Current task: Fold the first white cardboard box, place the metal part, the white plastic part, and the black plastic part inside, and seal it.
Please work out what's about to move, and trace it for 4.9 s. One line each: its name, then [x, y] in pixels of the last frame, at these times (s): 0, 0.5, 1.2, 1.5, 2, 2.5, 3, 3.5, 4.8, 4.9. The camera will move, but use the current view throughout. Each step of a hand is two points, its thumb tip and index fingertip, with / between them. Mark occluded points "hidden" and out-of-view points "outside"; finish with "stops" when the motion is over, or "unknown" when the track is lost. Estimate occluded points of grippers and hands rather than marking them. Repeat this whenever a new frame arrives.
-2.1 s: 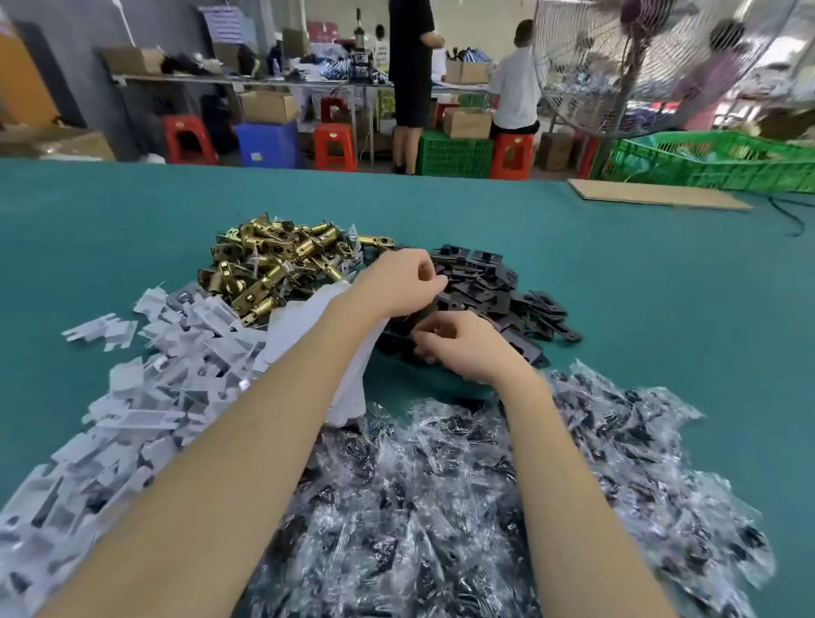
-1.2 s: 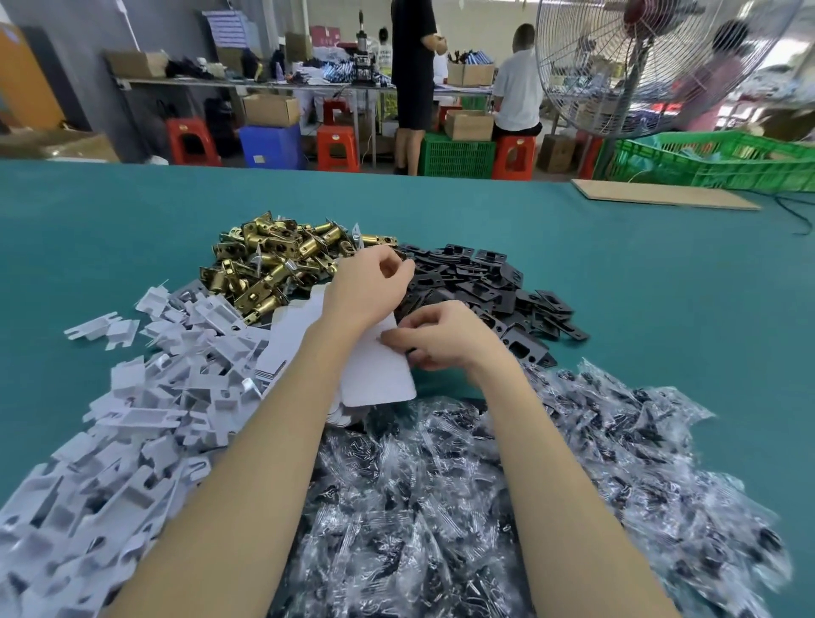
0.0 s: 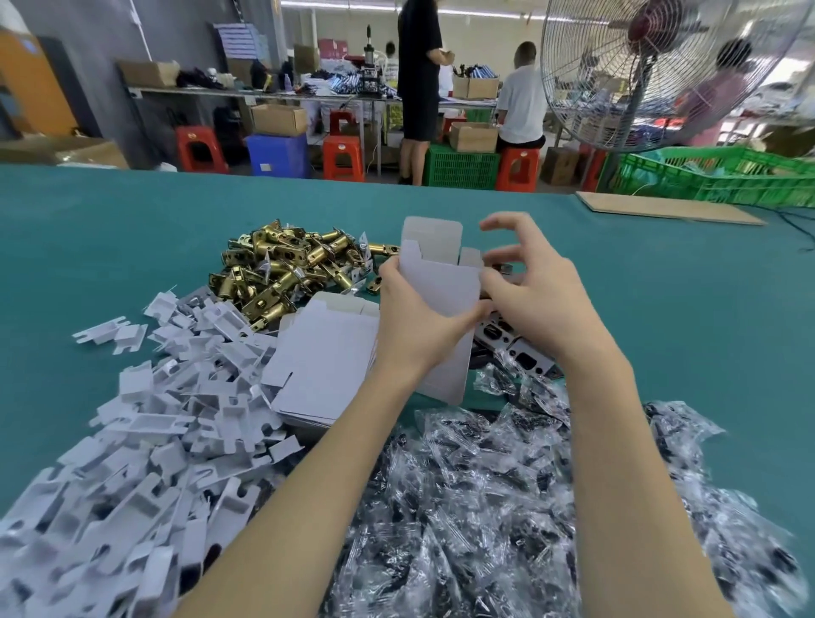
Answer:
white cardboard box: [439, 299] [444, 286] [460, 307] [452, 310] [448, 309] [446, 318] [447, 330] [462, 327] [475, 342] [472, 336]
left hand: [493, 299]/[407, 255] [472, 302]/[424, 264] [461, 302]/[456, 258] [446, 299]/[433, 268] [429, 277]/[431, 238] [420, 260]/[413, 223] [450, 262]/[453, 256] [431, 256]/[446, 244] [442, 266]/[452, 258] [440, 263]/[453, 253]
right hand: [491, 268]/[477, 226] [432, 288]/[427, 272] [479, 282]/[485, 254] [469, 269]/[490, 234] [467, 279]/[474, 264] [462, 286]/[466, 273] [468, 288]/[470, 274] [467, 263]/[481, 244] [465, 246]/[466, 255] [465, 244]/[464, 249]

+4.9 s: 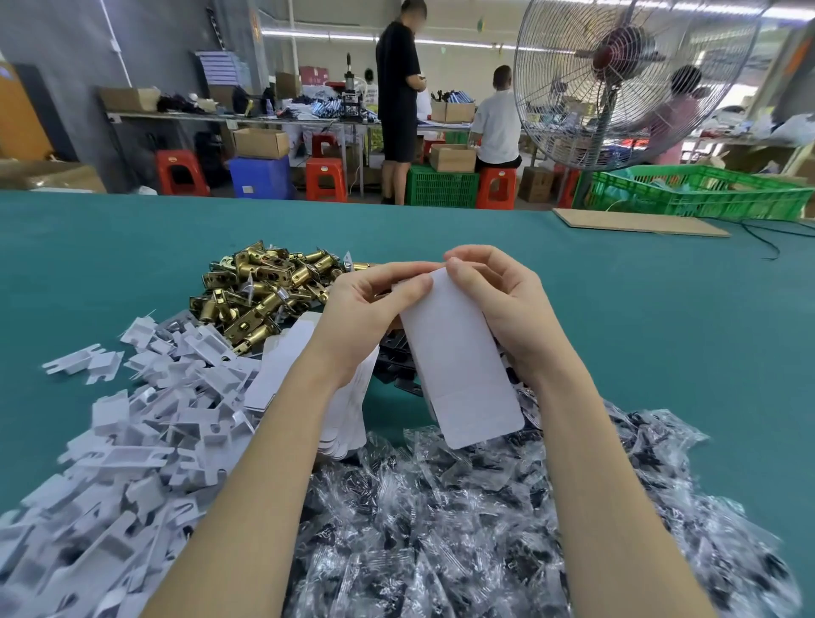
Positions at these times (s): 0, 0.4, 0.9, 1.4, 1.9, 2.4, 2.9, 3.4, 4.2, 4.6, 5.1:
white cardboard box: [458, 353] [457, 345] [462, 255] [446, 276] [436, 297] [444, 321] [443, 321] [450, 317] [435, 319] [438, 321] [449, 296]
brass metal latch: hidden hidden hidden hidden hidden hidden hidden [391, 247] [420, 240] [426, 237] hidden
left hand: [424, 281]/[436, 270] [417, 281]/[437, 280] [425, 306]/[431, 282] [421, 314]/[420, 305] [426, 297]/[426, 288] [392, 261]/[389, 271] [369, 307]/[365, 304] [389, 224]/[376, 217] [426, 194]/[409, 178] [414, 208]/[424, 190] [418, 244]/[426, 239]
right hand: [448, 261]/[447, 266] [458, 267]/[447, 271] [470, 317]/[455, 302] [447, 311]/[445, 297] [440, 307]/[430, 307] [455, 330]/[456, 332] [453, 332]/[456, 333] [458, 327]/[461, 330] [448, 328]/[451, 326] [450, 328]/[450, 325] [460, 309]/[453, 304]

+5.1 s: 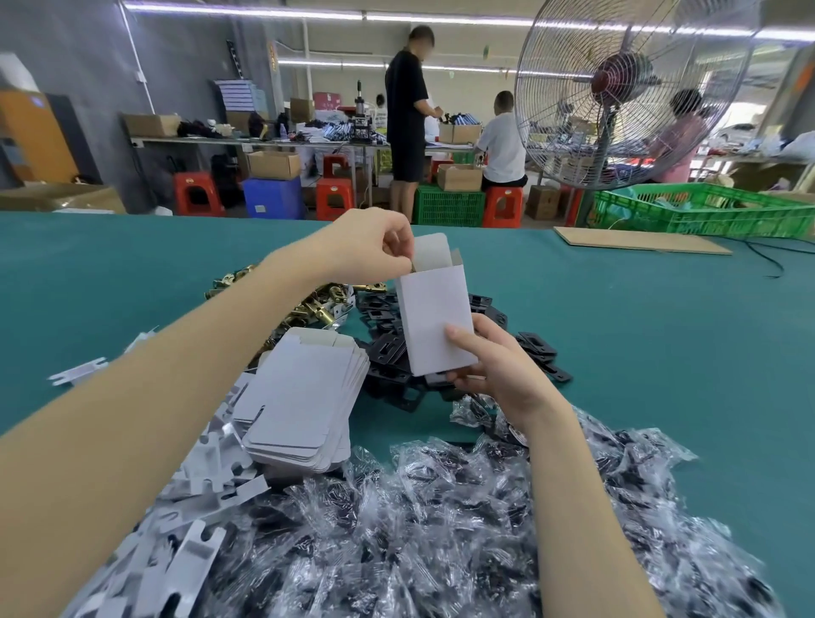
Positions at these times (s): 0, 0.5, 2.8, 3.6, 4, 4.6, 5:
white cardboard box: [436, 313] [449, 305] [430, 364] [428, 340] [434, 342] [412, 349] [425, 353]
white plastic part: hidden hidden [393, 321] [443, 314] hidden hidden hidden
left hand: [405, 263]/[413, 258] [423, 310]/[415, 318] [411, 352]/[421, 355] [432, 376]/[418, 345] [435, 381]/[427, 347] [412, 362]/[407, 349] [421, 364]/[414, 352]
right hand: [446, 325]/[440, 321] [464, 324]/[465, 314] [410, 301]/[393, 297] [458, 305]/[443, 272] [467, 313]/[438, 269] [459, 383]/[462, 359] [490, 339]/[503, 325]

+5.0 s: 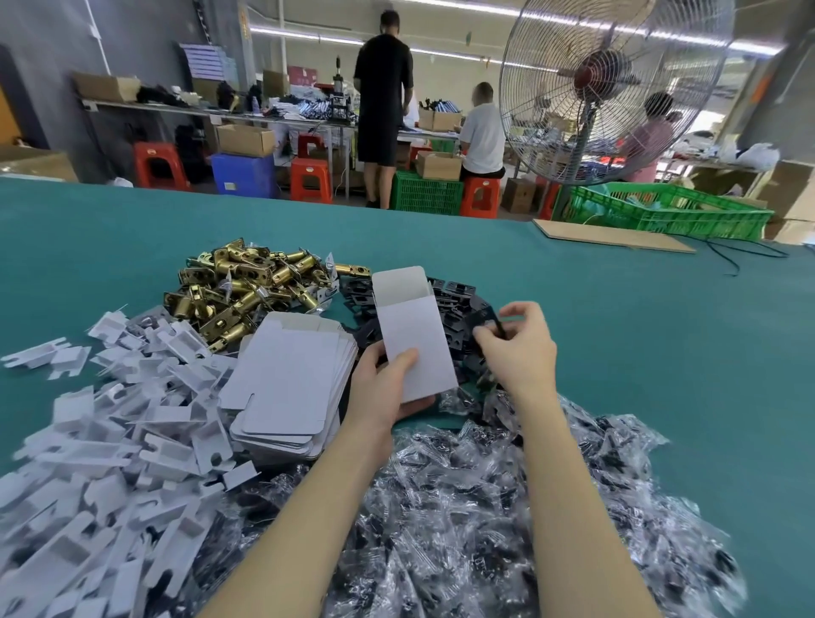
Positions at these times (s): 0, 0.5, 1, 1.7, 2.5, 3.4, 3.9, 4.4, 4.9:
white cardboard box: [415, 339] [423, 341] [423, 343] [442, 347] [451, 353] [438, 345] [428, 341] [439, 344] [440, 348]
black plastic plate: [486, 321] [483, 296] [476, 277] [469, 288] [451, 314] hidden hidden hidden hidden
left hand: [411, 350]/[404, 338] [418, 353]/[411, 339] [419, 354]/[412, 340] [436, 361]/[433, 344] [444, 368]/[439, 348] [433, 363]/[426, 343] [428, 357]/[417, 338] [442, 371]/[423, 345] [447, 378]/[429, 345]
right hand: [480, 327]/[494, 313] [475, 297]/[475, 287] [483, 270]/[482, 267] [496, 283]/[482, 268] [482, 310]/[459, 312] [481, 295]/[455, 287] [471, 391]/[467, 371] [525, 291]/[506, 278] [476, 313]/[458, 305]

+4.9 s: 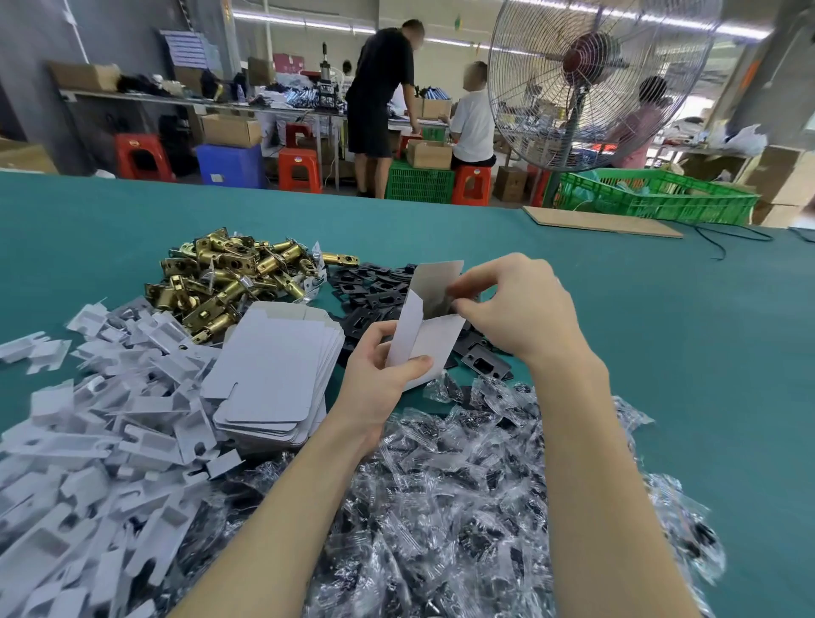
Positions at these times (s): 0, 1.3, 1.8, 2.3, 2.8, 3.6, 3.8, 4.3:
white cardboard box: [427, 334] [424, 339] [427, 347] [428, 349] [425, 346] [441, 353] stops
left hand: [434, 364]/[416, 331] [399, 287]/[441, 319] [411, 309]/[436, 324] [416, 302]/[441, 325] [446, 345]/[433, 327] [463, 348]/[450, 338] [468, 349]/[450, 339] [461, 359]/[455, 344]
right hand: [462, 298]/[443, 291] [448, 292]/[443, 302] [447, 300]/[443, 286] [445, 305]/[428, 292] [422, 290]/[423, 300] [437, 302]/[427, 290] [440, 300]/[426, 288] [442, 306]/[428, 294]

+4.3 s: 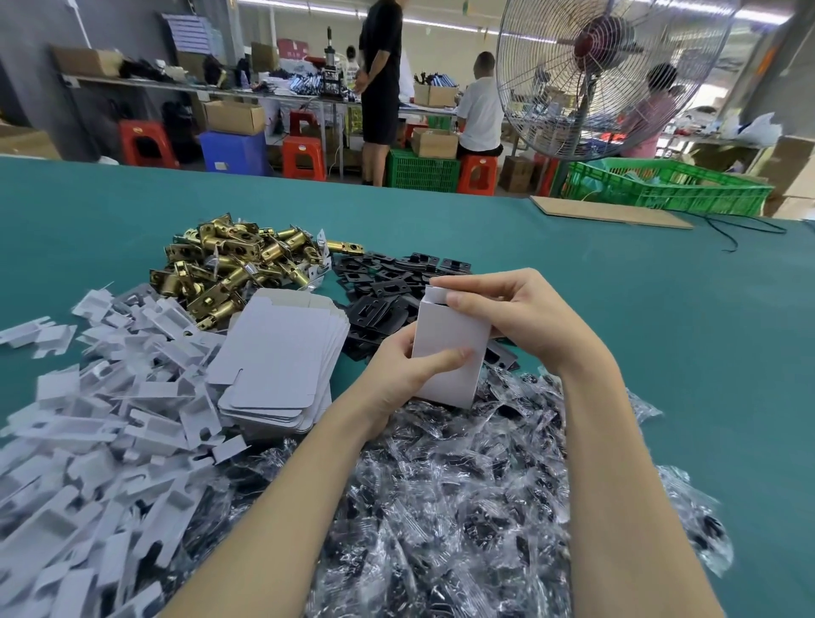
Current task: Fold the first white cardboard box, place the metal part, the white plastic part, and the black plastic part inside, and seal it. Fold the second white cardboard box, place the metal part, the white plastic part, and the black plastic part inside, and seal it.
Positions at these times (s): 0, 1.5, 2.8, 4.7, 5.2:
white cardboard box: [450, 348] [454, 319] [486, 290] [570, 323] [570, 323]
left hand: [468, 348]/[461, 333] [440, 320]/[438, 316] [434, 319]/[430, 316] [420, 344]/[415, 336] unknown
right hand: [449, 294]/[434, 281] [478, 272]/[465, 273] [510, 296]/[508, 292] [416, 328]/[406, 341] [285, 352]/[319, 307]

